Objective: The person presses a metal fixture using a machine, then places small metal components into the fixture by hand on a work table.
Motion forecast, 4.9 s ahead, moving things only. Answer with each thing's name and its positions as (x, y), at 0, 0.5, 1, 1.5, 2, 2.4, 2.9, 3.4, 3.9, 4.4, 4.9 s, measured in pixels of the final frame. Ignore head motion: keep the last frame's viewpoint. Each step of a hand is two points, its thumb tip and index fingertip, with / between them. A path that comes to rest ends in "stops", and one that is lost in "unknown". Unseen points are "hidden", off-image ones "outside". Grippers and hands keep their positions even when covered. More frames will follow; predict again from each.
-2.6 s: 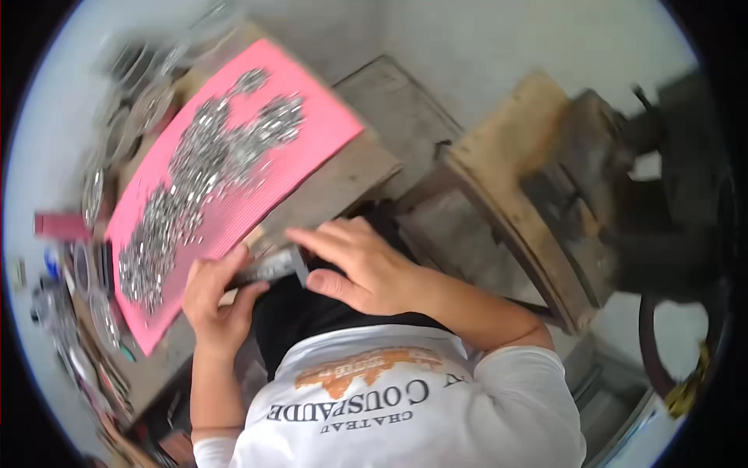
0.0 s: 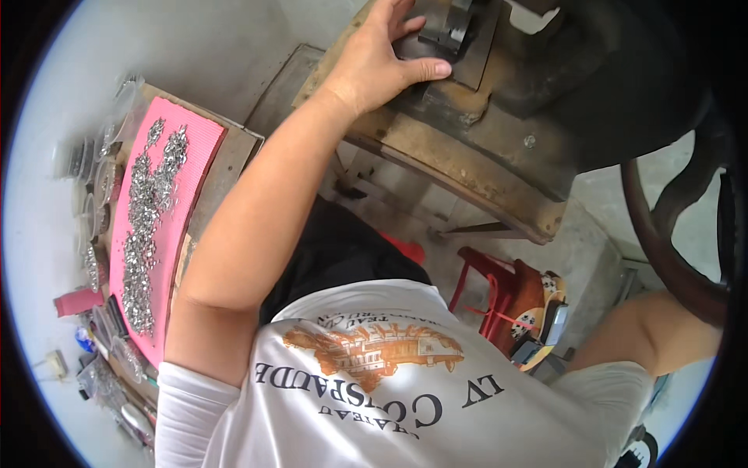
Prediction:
hinged metal fixture: (450, 26) (449, 16) (320, 103) (142, 365) (160, 289) (162, 295) (165, 282) (166, 267) stops
left hand: (454, 68)/outside (458, 59)/outside (225, 185)/(237, 99) (151, 390)/(88, 367) (153, 327)/(125, 309) (139, 333)/(127, 323) (140, 342)/(128, 342) (140, 285)/(118, 270) (134, 287)/(113, 274) (124, 295)/(104, 287) (121, 291)/(103, 284)

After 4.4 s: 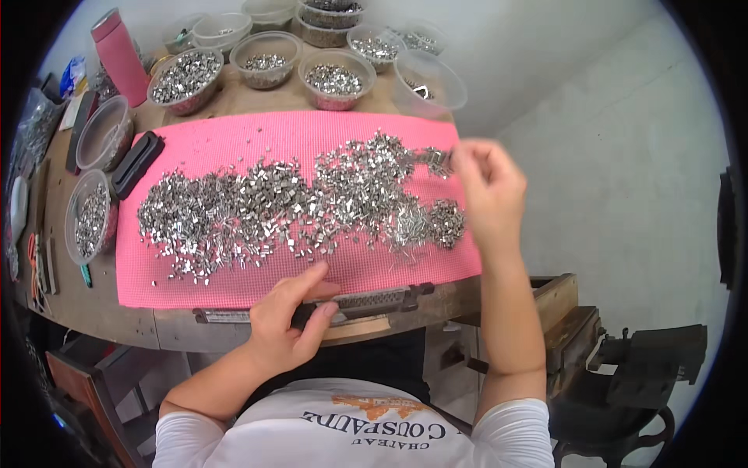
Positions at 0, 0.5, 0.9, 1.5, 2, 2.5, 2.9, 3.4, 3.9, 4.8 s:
left hand: (331, 306)/(322, 263) (336, 299)/(334, 262) (350, 300)/(348, 263) (333, 171)/(323, 156) (346, 154)/(335, 149) (348, 151)/(336, 146) (368, 162)/(354, 165) (382, 280)/(383, 273) (394, 306)/(395, 288) (406, 309)/(443, 282)
right hand: (458, 152)/(455, 149) (467, 145)/(465, 140) (457, 175)/(457, 176) (451, 178)/(456, 179) (471, 172)/(475, 173) (466, 176)/(469, 176) (482, 192)/(479, 194) (449, 291)/(457, 286) (432, 299)/(439, 295) (425, 308)/(426, 301)

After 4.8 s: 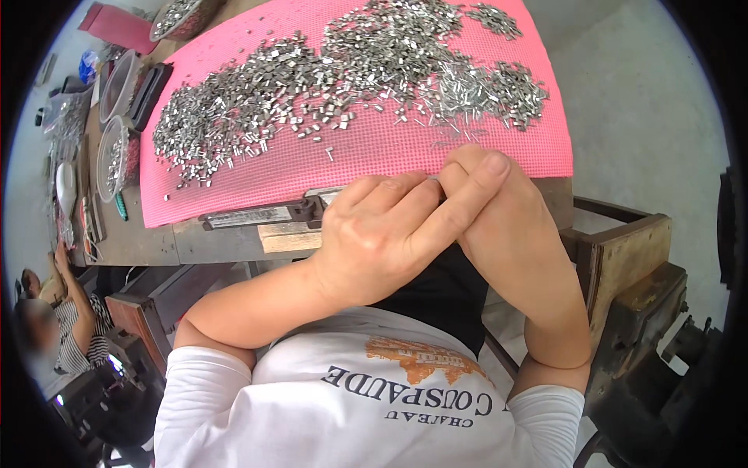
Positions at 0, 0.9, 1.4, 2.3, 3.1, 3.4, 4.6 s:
black oblong case: (150, 95) (150, 95) (150, 95) (150, 95) (150, 95) (150, 95) (131, 106)
left hand: (418, 206)/(475, 156) (300, 9)/(295, 11) (296, 13)/(290, 14) (383, 236)/(375, 226) (392, 230)/(391, 220) unknown
right hand: (450, 206)/(450, 193) outside outside (437, 218)/(441, 213) (436, 222)/(434, 217) (423, 233)/(417, 231) (409, 280)/(393, 286)

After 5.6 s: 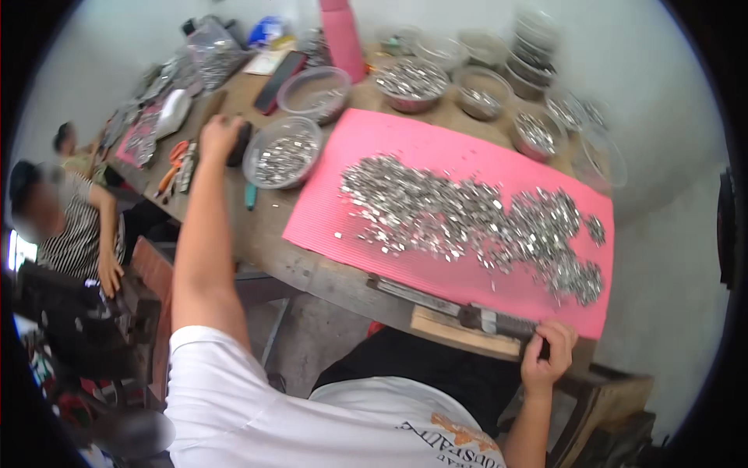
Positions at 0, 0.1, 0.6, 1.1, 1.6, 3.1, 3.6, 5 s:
left hand: (242, 121)/(224, 119) (237, 107)/(221, 100) (442, 177)/(447, 148) (472, 255)/(483, 240) (388, 233)/(390, 219) (317, 241)/(323, 212) (323, 251)/(324, 237) (365, 254)/(364, 244)
right hand: (538, 336)/(539, 331) (538, 328)/(540, 323) (588, 400)/(592, 397) (580, 426)/(586, 419) (548, 408)/(552, 396) (396, 283)/(368, 256) (411, 293)/(388, 279) (398, 266)/(396, 267)

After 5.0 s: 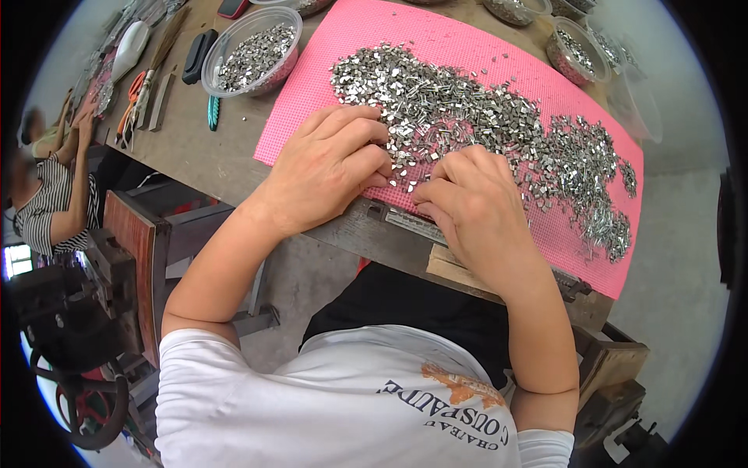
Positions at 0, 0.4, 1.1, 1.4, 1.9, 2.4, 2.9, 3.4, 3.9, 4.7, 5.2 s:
left hand: (378, 181)/(378, 166) (386, 185)/(392, 173) (428, 182)/(431, 175) (496, 225)/(501, 220) (551, 270)/(563, 268) (551, 270)/(565, 268) (562, 274)/(571, 274) (564, 284)/(574, 285) (564, 286)/(573, 288) (558, 289)/(567, 289) (557, 289)/(566, 289)
right hand: (433, 205)/(428, 205) (432, 198)/(432, 192) (573, 272)/(577, 270) (572, 279)/(579, 276) (570, 280)/(577, 277) (569, 280)/(577, 275) (531, 327)/(537, 322) (510, 298)/(518, 276) (522, 286)/(523, 272) (520, 297)/(524, 284) (517, 304)/(513, 294)

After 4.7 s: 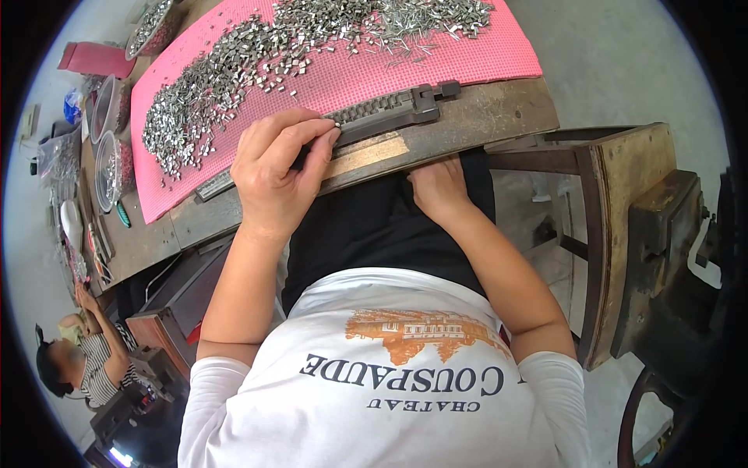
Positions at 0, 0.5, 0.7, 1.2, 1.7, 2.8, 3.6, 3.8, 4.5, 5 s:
left hand: (328, 135)/(325, 126) (328, 137)/(325, 127) (327, 139)/(325, 128) (317, 138)/(316, 126) (310, 139)/(314, 122) (159, 199)/(143, 186) (152, 203)/(148, 189) (152, 202)/(147, 192) (148, 202)/(142, 195) (145, 212)/(140, 200)
right hand: (411, 171)/(405, 153) (414, 180)/(397, 173) (412, 185)/(398, 172) (394, 167)/(390, 147) (390, 166)/(389, 144) (211, 200)/(196, 199) (168, 179)/(162, 176) (170, 174)/(163, 171) (169, 175)/(163, 173) (151, 181)/(146, 179)

